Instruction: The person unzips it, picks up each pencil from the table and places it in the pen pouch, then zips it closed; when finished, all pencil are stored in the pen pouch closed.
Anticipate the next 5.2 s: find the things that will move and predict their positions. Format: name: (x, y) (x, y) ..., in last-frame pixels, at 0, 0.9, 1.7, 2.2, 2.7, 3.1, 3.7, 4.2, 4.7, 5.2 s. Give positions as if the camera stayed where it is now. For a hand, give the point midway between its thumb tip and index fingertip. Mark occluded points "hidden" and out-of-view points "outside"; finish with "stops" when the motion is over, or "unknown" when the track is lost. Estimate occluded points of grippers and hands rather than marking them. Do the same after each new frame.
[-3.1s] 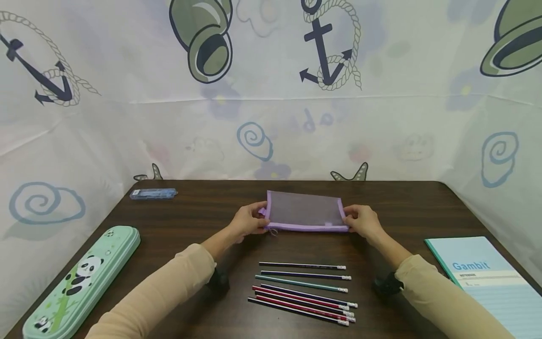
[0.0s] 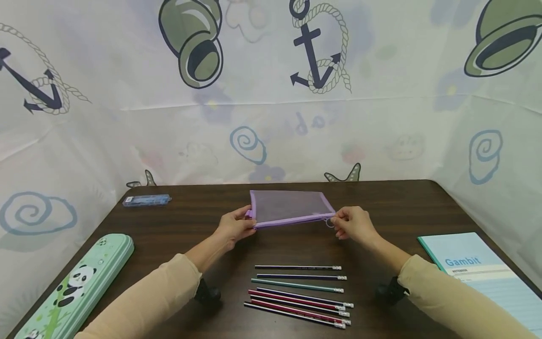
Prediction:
purple mesh pen pouch: (290, 207) (291, 210) (296, 210) (302, 208) (297, 207) (294, 207) (298, 206) (306, 214) (314, 214) (320, 215)
left hand: (247, 214) (247, 213) (249, 212) (257, 224) (284, 224) (284, 220) (292, 215) (295, 219) (290, 233) (286, 261)
right hand: (325, 221) (332, 223) (325, 214) (327, 212) (323, 213) (325, 213) (296, 216) (303, 208) (318, 204) (323, 205)

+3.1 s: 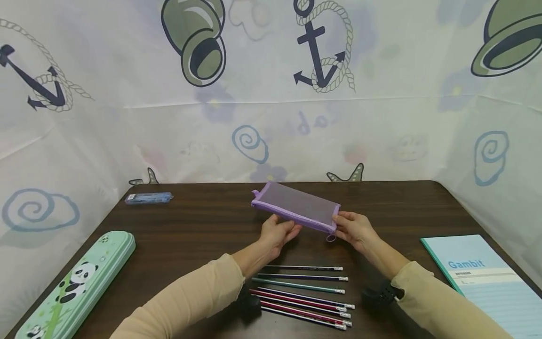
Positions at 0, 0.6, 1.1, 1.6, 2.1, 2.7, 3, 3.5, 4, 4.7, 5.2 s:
purple mesh pen pouch: (296, 207) (300, 206) (308, 214) (316, 215) (322, 215) (322, 215) (319, 215) (314, 217) (308, 219) (310, 219) (313, 218)
black pencil: (302, 267) (302, 267) (302, 267) (302, 267) (302, 267) (287, 259) (282, 230) (304, 217) (309, 218) hidden hidden
left hand: (286, 220) (294, 215) (297, 220) (291, 233) (288, 262) (273, 259) (274, 233) (296, 214) (301, 215) (303, 218) (306, 230)
right hand: (327, 214) (298, 216) (306, 209) (320, 204) (325, 205) (324, 205) (320, 206) (312, 208) (306, 209) (307, 207) (312, 206)

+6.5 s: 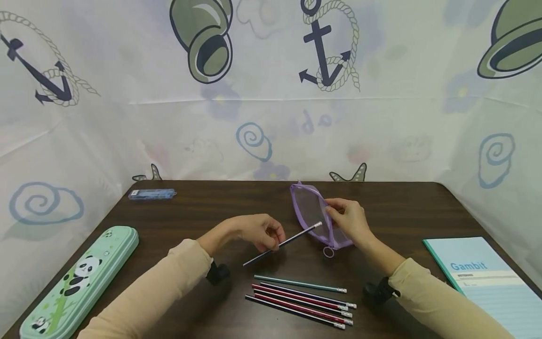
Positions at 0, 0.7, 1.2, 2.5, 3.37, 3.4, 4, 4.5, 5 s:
dark blue pencil: (282, 244) (306, 216) (313, 219) hidden hidden hidden hidden hidden hidden
teal pencil: (301, 283) (301, 283) (301, 283) (301, 283) (295, 263) (293, 259) (297, 222) (313, 220) (315, 216)
left hand: (273, 247) (299, 215) (307, 216) (293, 278) (282, 262) (281, 260) (290, 219) (305, 216) (308, 218)

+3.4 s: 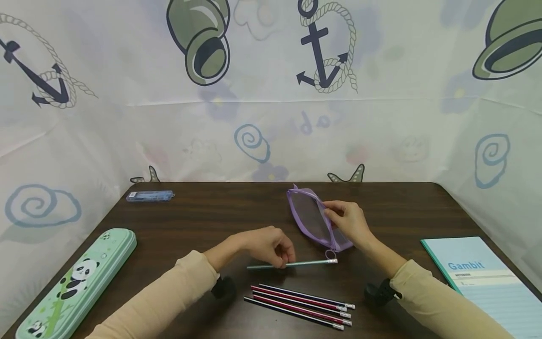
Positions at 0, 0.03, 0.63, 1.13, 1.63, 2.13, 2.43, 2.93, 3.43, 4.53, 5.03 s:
teal pencil: (292, 265) (290, 261) (295, 224) (311, 222) (314, 218) hidden hidden hidden hidden hidden hidden
dark blue striped pencil: (307, 296) (307, 296) (307, 296) (307, 296) (307, 296) (307, 296) (307, 296) (308, 293) (308, 293) (303, 281) (289, 232)
left hand: (280, 264) (279, 262) (288, 221) (303, 217) (306, 220) (305, 268) (294, 285) (294, 288) (292, 289) (286, 280) (283, 233)

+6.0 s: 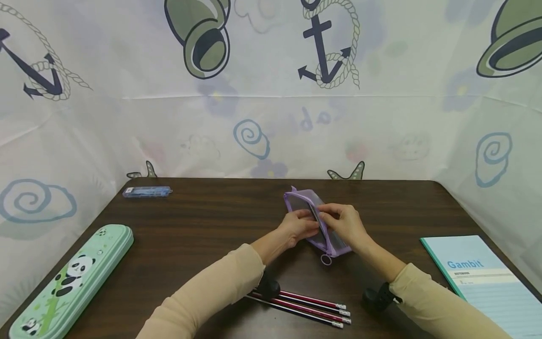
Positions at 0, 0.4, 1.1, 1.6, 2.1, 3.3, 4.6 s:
red striped pencil: (302, 298) (302, 298) (302, 298) (301, 294) (302, 292) (291, 257) (317, 221)
left hand: (307, 218) (309, 234) (290, 289) (290, 288) (289, 289) (281, 258) (310, 217)

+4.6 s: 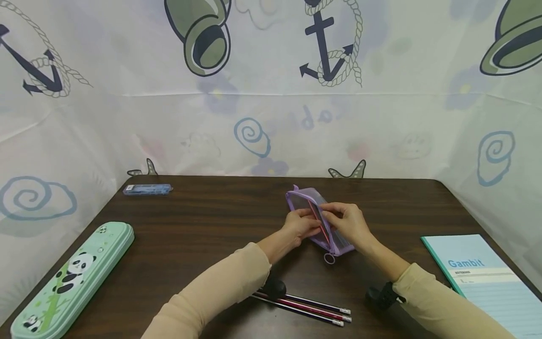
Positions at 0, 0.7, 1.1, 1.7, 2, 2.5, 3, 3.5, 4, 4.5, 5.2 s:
black striped pencil: (305, 300) (305, 300) (305, 300) (303, 298) (303, 295) (304, 295) (286, 264) (285, 242) (311, 223) (319, 223) hidden
left hand: (310, 217) (312, 256) (293, 290) (291, 293) (291, 292) (290, 292) (277, 262) (282, 241) (301, 216) (307, 214) (314, 243)

